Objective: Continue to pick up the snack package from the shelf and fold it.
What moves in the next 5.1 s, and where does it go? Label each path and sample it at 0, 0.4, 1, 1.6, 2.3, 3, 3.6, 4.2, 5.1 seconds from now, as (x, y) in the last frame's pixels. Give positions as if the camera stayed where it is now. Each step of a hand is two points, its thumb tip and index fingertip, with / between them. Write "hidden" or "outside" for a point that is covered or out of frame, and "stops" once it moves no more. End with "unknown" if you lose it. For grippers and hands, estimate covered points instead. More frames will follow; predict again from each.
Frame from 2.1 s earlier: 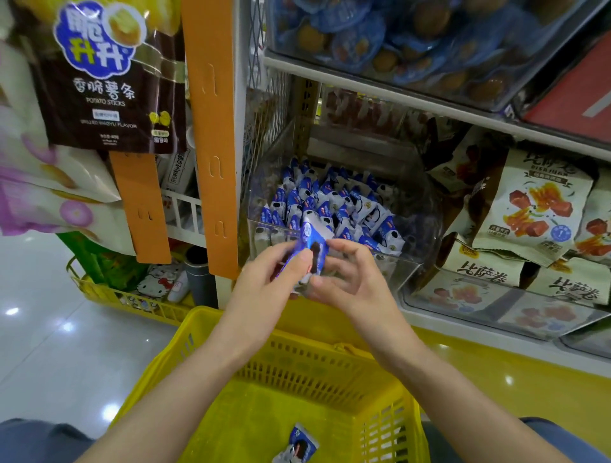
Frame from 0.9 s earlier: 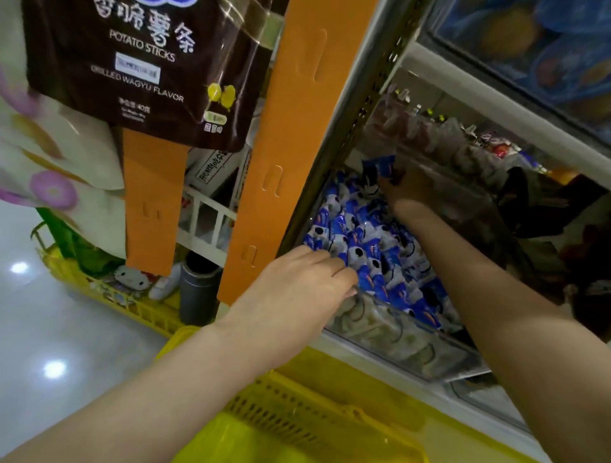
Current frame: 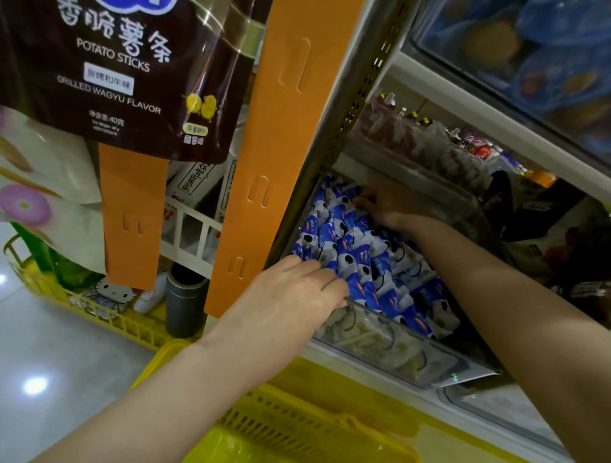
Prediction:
blue and white cookie packet: hidden hidden (403, 206) (364, 452) (381, 386) outside (358, 387) (380, 415) (352, 411)
left hand: (336, 308)/(339, 310) (338, 315)/(339, 312) (363, 299)/(389, 296) (363, 411)/(377, 410) (387, 419)/(367, 380) (360, 398)/(360, 425) (349, 366)/(368, 367) (391, 429)/(392, 383) (327, 376)/(351, 385)
right hand: (354, 196)/(354, 203) (366, 198)/(365, 202) (427, 188)/(419, 188) (373, 399)/(362, 407) (416, 371)/(411, 377) (370, 420)/(371, 416) (365, 454)/(360, 432) (383, 406)/(375, 384) (332, 425)/(365, 383)

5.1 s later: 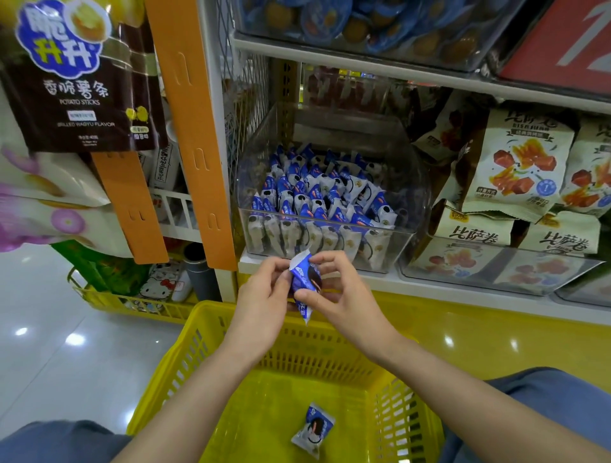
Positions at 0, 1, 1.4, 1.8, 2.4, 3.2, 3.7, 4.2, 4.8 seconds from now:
blue and white cookie packet: (305, 282) (347, 152) (331, 128) (328, 149) (314, 146) hidden hidden hidden hidden
blue and white cookie packet: hidden hidden hidden hidden hidden hidden (324, 132) (299, 236) (316, 296)
left hand: (287, 268)/(302, 267) (285, 187)/(291, 177) (287, 212)/(286, 225) (287, 211)/(289, 224) (287, 212)/(292, 224) (288, 212)/(291, 223) (290, 217)/(295, 218) (285, 205)/(295, 212) (307, 257)/(319, 271)
right hand: (291, 291)/(305, 260) (346, 146)/(346, 153) (325, 130)/(334, 124) (323, 152)/(332, 144) (312, 146)/(314, 144) (328, 151)/(332, 155) (326, 114)/(326, 112) (307, 210)/(302, 209) (316, 263)/(316, 266)

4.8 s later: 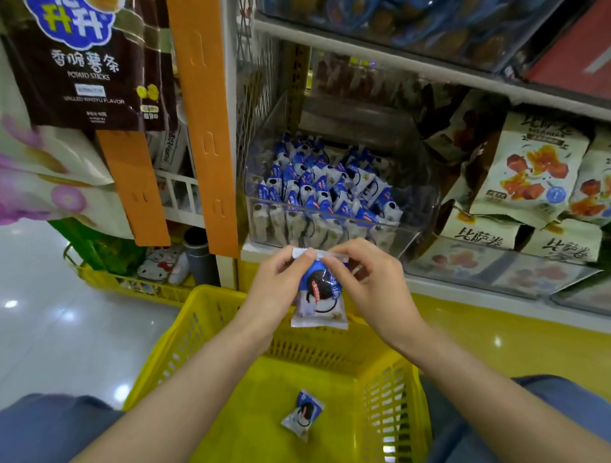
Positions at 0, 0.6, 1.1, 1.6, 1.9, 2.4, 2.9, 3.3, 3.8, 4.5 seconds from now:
blue and white cookie packet: (320, 288) (320, 261) (316, 300) (340, 253) (314, 255) (334, 268) (330, 278) (319, 268) (324, 259) (352, 112)
left hand: (313, 249)/(323, 263) (300, 246)/(303, 256) (321, 264)/(320, 278) (305, 250)/(321, 265) (310, 254)/(320, 250) (323, 261)/(324, 239) (321, 269)/(325, 258) (303, 252)/(316, 260) (307, 242)/(317, 238) (304, 197)/(303, 204)
right hand: (322, 255)/(321, 258) (328, 293)/(336, 268) (326, 276)/(326, 282) (358, 248)/(358, 244) (322, 291)/(312, 283) (339, 254)/(327, 253) (321, 276)/(329, 268) (316, 276)/(319, 252) (321, 266)/(315, 254) (346, 117)/(351, 125)

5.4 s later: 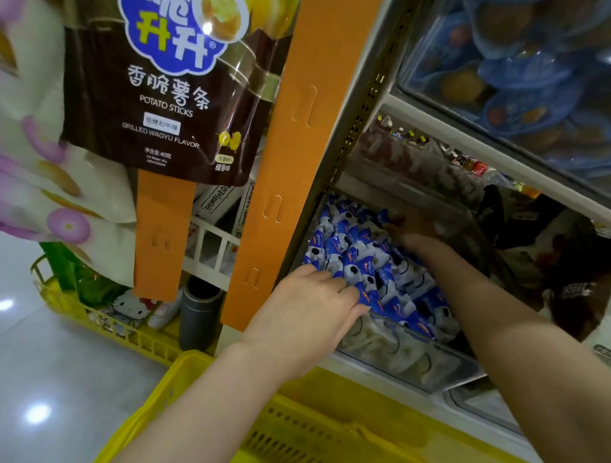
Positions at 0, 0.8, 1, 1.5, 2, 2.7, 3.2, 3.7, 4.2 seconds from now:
blue and white cookie packet: hidden hidden hidden (419, 237) (376, 414) (378, 461) (387, 392) (380, 436) (380, 457)
left hand: (373, 298)/(355, 309) (372, 306)/(352, 317) (370, 306)/(351, 316) (373, 305)/(370, 289) (373, 366)/(366, 371) (384, 396)/(380, 419) (372, 375)/(361, 358) (379, 378)/(384, 390) (402, 401)/(394, 418)
right hand: (383, 222)/(387, 220) (394, 221)/(394, 228) (397, 215)/(401, 231) (453, 204)/(442, 214) (399, 364)/(394, 384) (387, 427)/(389, 414) (400, 408)/(399, 391) (382, 417)/(388, 397) (402, 397)/(400, 419)

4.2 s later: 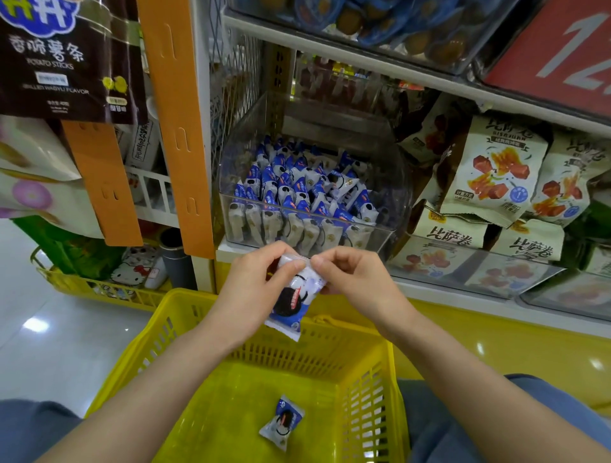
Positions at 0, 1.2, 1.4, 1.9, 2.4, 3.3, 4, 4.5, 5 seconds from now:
blue and white cookie packet: (294, 296) (305, 280) (299, 288) (319, 273) (293, 264) (305, 257) (300, 268) (296, 287) (283, 273)
left hand: (304, 257)/(302, 270) (285, 245)/(292, 258) (287, 244)/(289, 263) (305, 260)/(301, 254) (294, 249)/(303, 237) (292, 257)/(300, 244) (290, 259)/(291, 247) (292, 260)/(285, 257) (272, 244)/(276, 267)
right hand: (308, 257)/(305, 269) (297, 268)/(299, 254) (297, 262)/(298, 264) (317, 249)/(328, 247) (301, 264)/(303, 241) (299, 264)/(305, 243) (288, 271)/(297, 250) (290, 269)/(291, 265) (282, 274)/(289, 255)

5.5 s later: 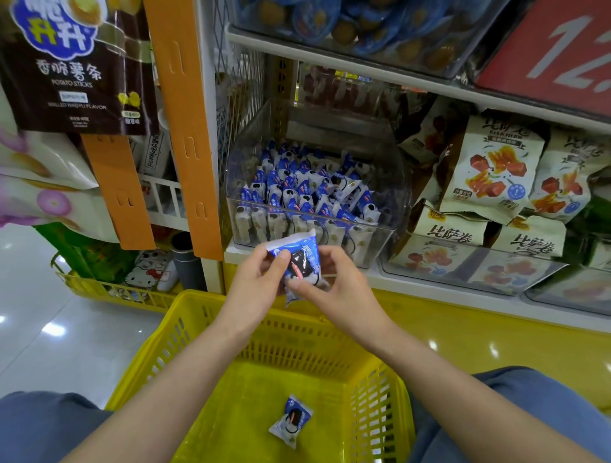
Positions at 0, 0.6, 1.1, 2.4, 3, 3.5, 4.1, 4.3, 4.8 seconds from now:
blue and white cookie packet: (297, 264) (287, 250) (350, 156) (259, 166) (266, 162) (336, 136) (338, 154) (332, 154) (348, 160)
left hand: (287, 247)/(297, 249) (271, 228)/(276, 226) (282, 187)/(286, 177) (263, 156)/(262, 149) (268, 160)/(261, 147) (281, 192)/(288, 196) (275, 194)/(276, 218) (276, 196)/(277, 216) (280, 201)/(279, 218)
right hand: (286, 279)/(303, 251) (290, 265)/(289, 238) (348, 159)/(353, 151) (317, 157)/(323, 168) (307, 124)/(297, 138) (332, 136)/(336, 141) (341, 164)/(345, 155) (335, 157)/(338, 151) (359, 136)/(361, 143)

